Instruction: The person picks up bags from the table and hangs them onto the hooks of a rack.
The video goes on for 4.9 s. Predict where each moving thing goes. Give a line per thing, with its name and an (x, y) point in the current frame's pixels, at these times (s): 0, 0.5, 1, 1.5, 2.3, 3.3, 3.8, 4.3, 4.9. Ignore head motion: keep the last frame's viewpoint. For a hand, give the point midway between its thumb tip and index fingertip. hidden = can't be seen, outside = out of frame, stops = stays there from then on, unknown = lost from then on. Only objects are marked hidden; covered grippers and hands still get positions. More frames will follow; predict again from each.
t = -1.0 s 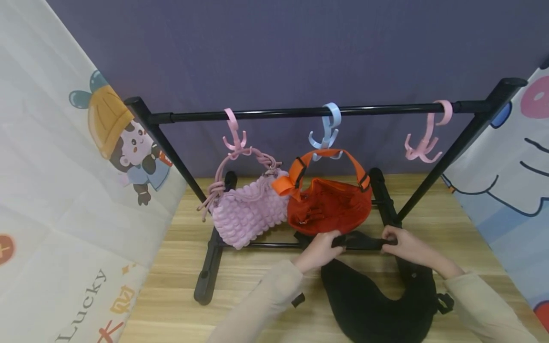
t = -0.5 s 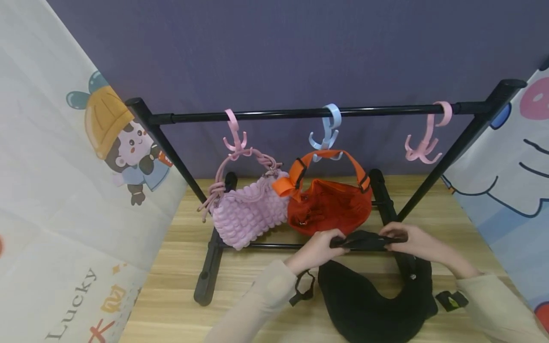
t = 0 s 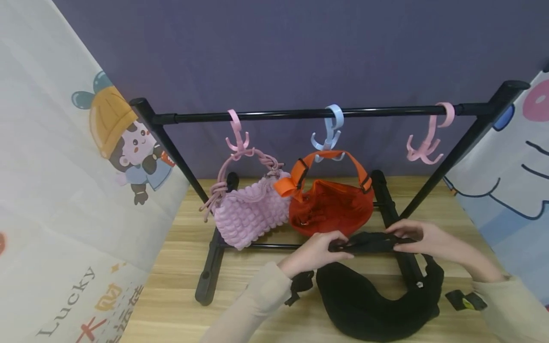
black crescent shoulder bag: (376, 311) (374, 306) (368, 296) (370, 268) (381, 256) (396, 227) (399, 221) stops
left hand: (356, 252) (358, 251) (364, 245) (368, 238) (373, 218) (381, 172) (384, 152) (383, 144) (383, 144)
right hand: (394, 240) (400, 243) (407, 255) (418, 243) (432, 220) (460, 166) (467, 147) stops

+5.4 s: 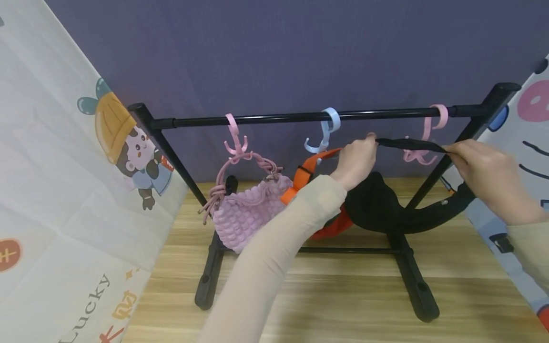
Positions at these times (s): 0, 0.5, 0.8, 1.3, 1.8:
left hand: (381, 143) (381, 146) (380, 149) (380, 158) (380, 169)
right hand: (455, 150) (455, 151) (453, 154) (451, 157) (445, 163)

